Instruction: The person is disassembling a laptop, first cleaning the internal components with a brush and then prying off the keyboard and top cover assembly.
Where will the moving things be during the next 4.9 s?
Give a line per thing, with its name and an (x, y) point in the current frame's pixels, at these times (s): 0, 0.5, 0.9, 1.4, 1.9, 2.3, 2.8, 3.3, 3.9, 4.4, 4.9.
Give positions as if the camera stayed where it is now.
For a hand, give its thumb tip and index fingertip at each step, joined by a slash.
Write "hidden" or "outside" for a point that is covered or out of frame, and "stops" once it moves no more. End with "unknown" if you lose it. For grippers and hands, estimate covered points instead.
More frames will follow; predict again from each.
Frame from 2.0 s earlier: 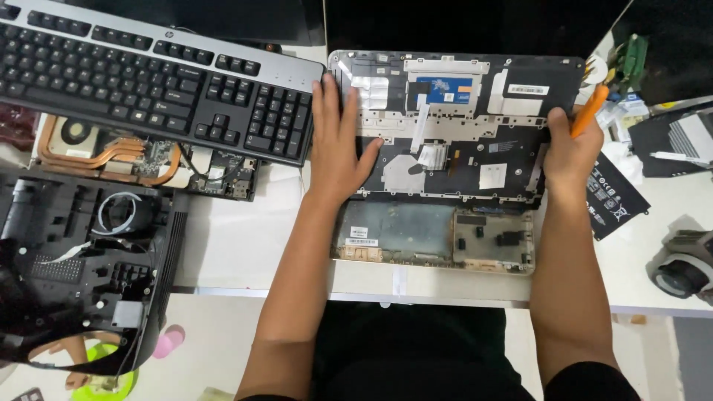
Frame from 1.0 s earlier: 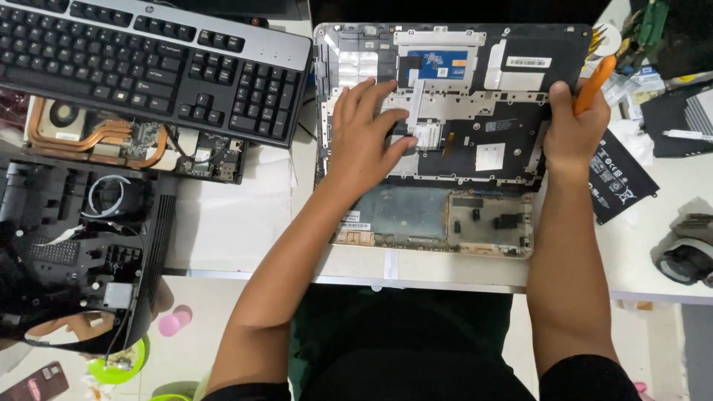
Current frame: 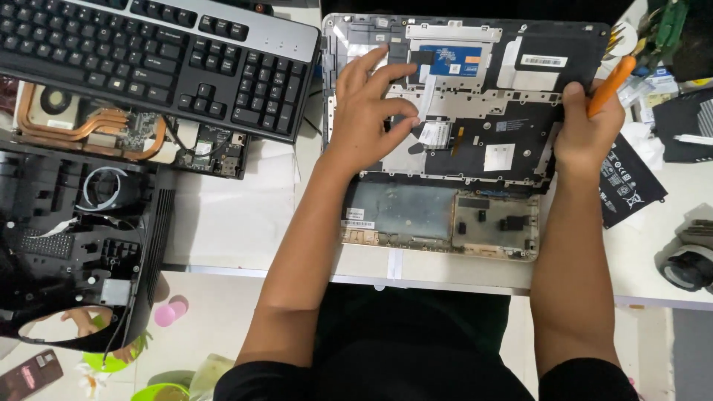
left hand: (419, 113)/(413, 123) (415, 115)/(407, 124) (414, 114)/(405, 124) (411, 118)/(407, 128) (426, 111)/(414, 121) (441, 108)/(433, 113) (437, 111)/(424, 117) (430, 116)/(418, 127) (422, 117)/(413, 128) (418, 120)/(407, 133) (415, 122)/(403, 137)

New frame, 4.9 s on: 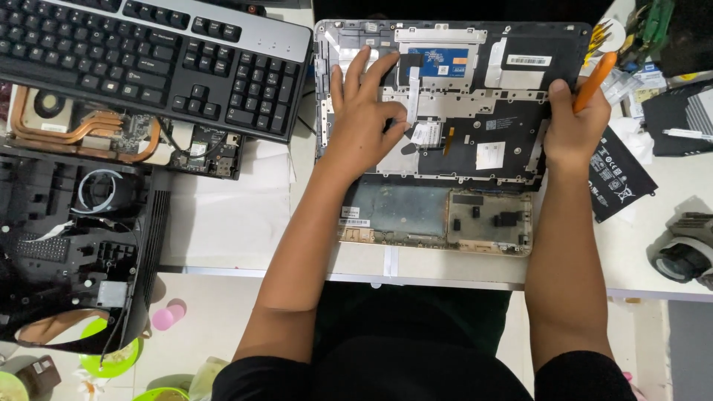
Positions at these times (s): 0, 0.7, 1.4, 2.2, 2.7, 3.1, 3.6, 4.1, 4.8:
orange-handled brush: (593, 84) (593, 84) (595, 83) (450, 176) (411, 201) stops
left hand: (408, 120)/(396, 135) (409, 112)/(403, 122) (384, 80)/(383, 64) (335, 69)/(299, 33) stops
right hand: (558, 81)/(568, 105) (558, 80)/(568, 105) (565, 79)/(570, 101) (446, 180)/(434, 166) (474, 127)/(480, 126) (448, 150)/(457, 140) (446, 150)/(460, 134) (443, 153)/(454, 135) (452, 140)/(459, 124)

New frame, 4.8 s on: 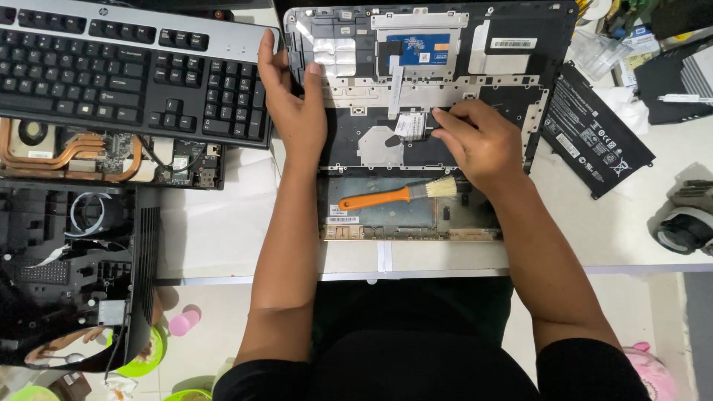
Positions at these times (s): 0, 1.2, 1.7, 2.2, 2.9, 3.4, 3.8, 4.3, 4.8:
right hand: (434, 129)/(438, 112) (437, 131)/(438, 116) (457, 128)/(437, 131) (452, 125)/(433, 125) (435, 122)/(435, 121) (434, 124)/(435, 120) (437, 119)/(434, 115) (436, 124)/(436, 127) (445, 121)/(440, 112)

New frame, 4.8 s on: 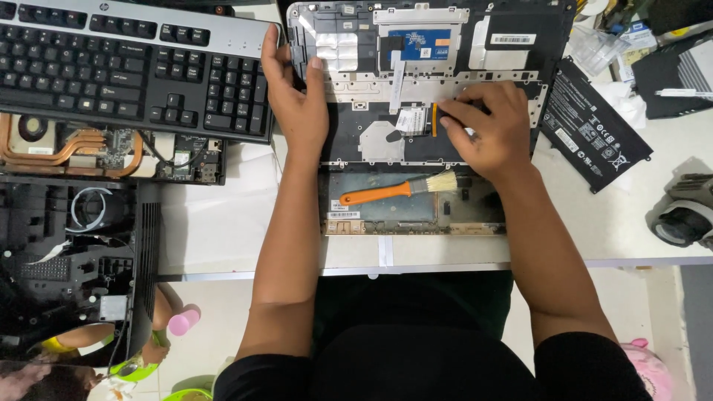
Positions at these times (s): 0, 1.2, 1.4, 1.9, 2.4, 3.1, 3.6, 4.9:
left hand: (313, 61)/(272, 29) (310, 62)/(273, 31) (310, 63)/(273, 31) (310, 63)/(273, 31) (311, 63)/(273, 31) (311, 62)/(274, 31) (311, 62)/(274, 29) (291, 64)/(259, 32)
right hand: (445, 115)/(441, 106) (420, 138)/(434, 108) (422, 137)/(437, 108) (409, 154)/(413, 148) (407, 146)/(409, 141) (407, 151)/(407, 148) (424, 150)/(408, 160) (391, 182)/(375, 180)

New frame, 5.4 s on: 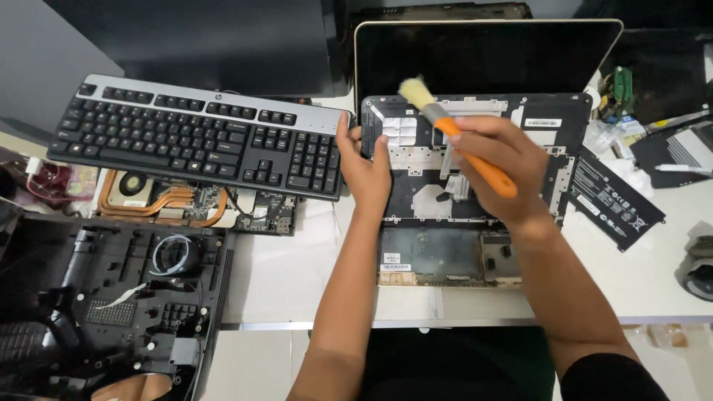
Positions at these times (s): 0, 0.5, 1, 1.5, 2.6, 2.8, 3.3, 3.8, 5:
orange-handled brush: (458, 136) (434, 140) (533, 112) outside (593, 122) (516, 154) (555, 143) (643, 112) (672, 109)
left hand: (379, 139)/(340, 115) (383, 140)/(341, 116) (381, 139)/(344, 116) (365, 140)/(343, 116) stops
right hand: (451, 148)/(448, 140) (430, 146)/(424, 149) (526, 121)/(527, 118) outside (580, 134)/(584, 124) (521, 158)/(519, 151) (559, 152)/(559, 139) (633, 123)/(633, 115) (669, 108)/(669, 107)

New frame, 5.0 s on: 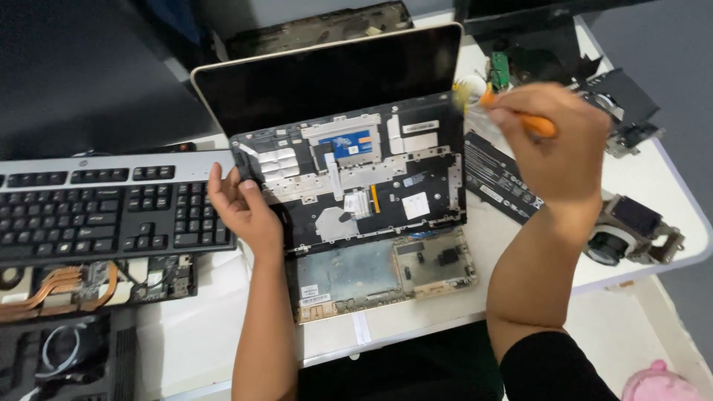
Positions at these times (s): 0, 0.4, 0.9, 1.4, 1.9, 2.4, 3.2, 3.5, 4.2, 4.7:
black laptop top cover and keyboard assembly: (356, 175) (358, 175) (359, 174) (360, 174) (358, 175) (357, 178) (358, 178) (354, 173) (292, 176) (357, 211)
orange-handled brush: (501, 108) (437, 150) (427, 155) (423, 139) (421, 119) (277, 203) (381, 272) stops
left hand: (245, 184)/(216, 168) (245, 183)/(218, 166) (246, 183)/(219, 165) (247, 182)/(219, 165) (237, 185)/(219, 164) (229, 190)/(217, 164) (242, 183)/(212, 167) (242, 181)/(212, 167) (166, 208)/(129, 194) (221, 220)/(194, 201)
right hand: (493, 110)/(495, 108) (428, 151)/(427, 143) (418, 155)/(418, 150) (419, 155)/(418, 144) (410, 138)/(409, 129) (268, 228)/(263, 225) (405, 274)/(408, 261) (460, 237)/(460, 234) (465, 248)/(459, 233) (455, 190)/(458, 167)

